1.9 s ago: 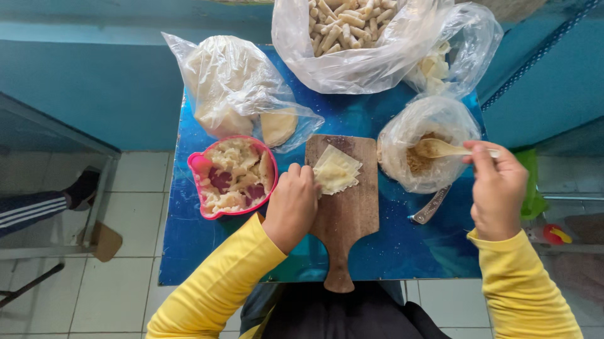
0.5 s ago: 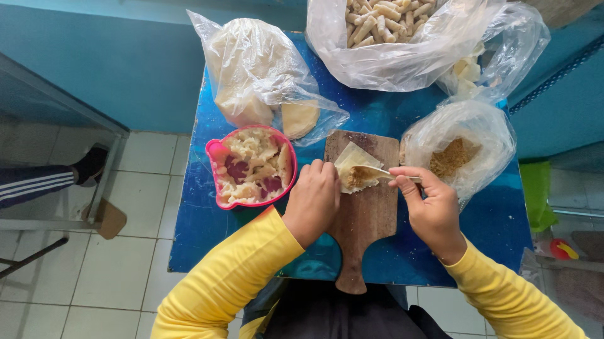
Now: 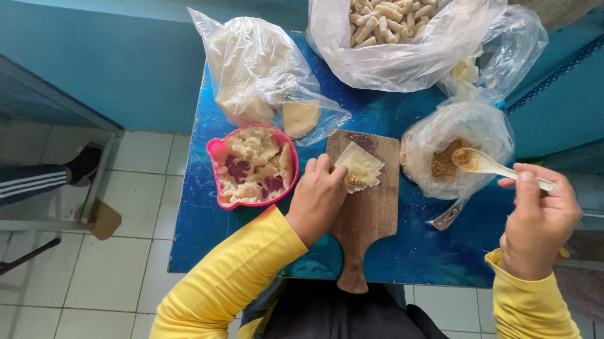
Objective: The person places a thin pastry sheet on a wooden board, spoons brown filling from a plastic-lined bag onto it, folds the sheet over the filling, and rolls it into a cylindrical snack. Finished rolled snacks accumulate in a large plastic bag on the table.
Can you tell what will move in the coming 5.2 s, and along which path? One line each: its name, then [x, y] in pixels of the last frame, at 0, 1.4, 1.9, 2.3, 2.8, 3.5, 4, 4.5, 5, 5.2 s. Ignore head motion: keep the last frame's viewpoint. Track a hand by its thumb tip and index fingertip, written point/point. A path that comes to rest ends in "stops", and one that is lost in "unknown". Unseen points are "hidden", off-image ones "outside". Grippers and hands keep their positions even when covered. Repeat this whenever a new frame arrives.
cream plastic spoon: [494, 168] [463, 169] stops
left hand: [339, 181]/[339, 178] [349, 195]/[357, 184] [344, 192]/[348, 183] [340, 193]/[352, 183] [347, 198]/[347, 184] [343, 176]/[342, 176] [344, 175]/[342, 174] [340, 176]/[344, 172] [338, 179]/[343, 174] [341, 172]/[338, 169]
right hand: [518, 170]/[513, 173] [369, 182]/[372, 171] [366, 186]/[364, 180] [364, 187]/[362, 181] [359, 181]/[363, 178] [353, 186]/[362, 181] [355, 179]/[359, 177] [360, 175]/[361, 169] [359, 176]/[355, 172] [356, 175]/[356, 171]

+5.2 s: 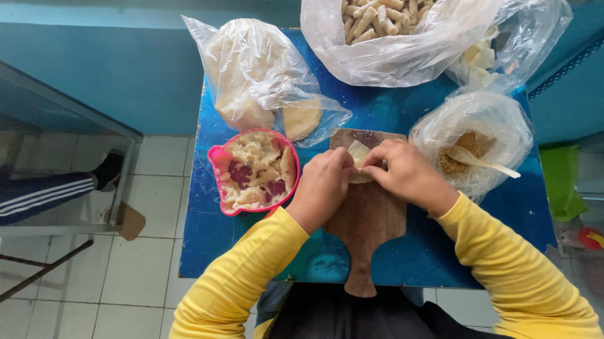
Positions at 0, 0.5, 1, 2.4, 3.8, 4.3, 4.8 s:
cream plastic spoon: [478, 163] [478, 163] [478, 163] [478, 163] [467, 142] [475, 143] [488, 153]
left hand: [351, 169]/[347, 166] [342, 178]/[351, 168] [342, 190]/[349, 181] [335, 171]/[347, 141] [339, 162]/[329, 156] [341, 160]/[341, 157] [337, 160]/[332, 155]
right hand: [366, 171]/[366, 167] [365, 172]/[364, 167] [366, 183]/[366, 180] [370, 161]/[353, 142] [466, 136]/[471, 132] [489, 140]/[486, 136] [519, 156]/[511, 149]

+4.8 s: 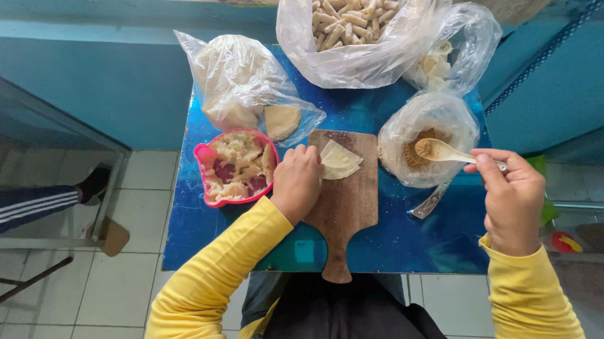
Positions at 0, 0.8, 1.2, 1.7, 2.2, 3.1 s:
cream plastic spoon: [455, 155] [365, 163] [365, 162] [447, 160] [443, 162] [443, 162]
left hand: [320, 167]/[315, 162] [326, 167]/[322, 156] [331, 168]/[330, 151] [339, 172]/[346, 156] [329, 172]/[332, 167] [338, 174]/[340, 164]
right hand: [481, 157]/[474, 152] [379, 170]/[376, 162] [380, 167]/[378, 161] [467, 162]/[475, 151] [360, 169]/[363, 167] [358, 167]/[356, 158]

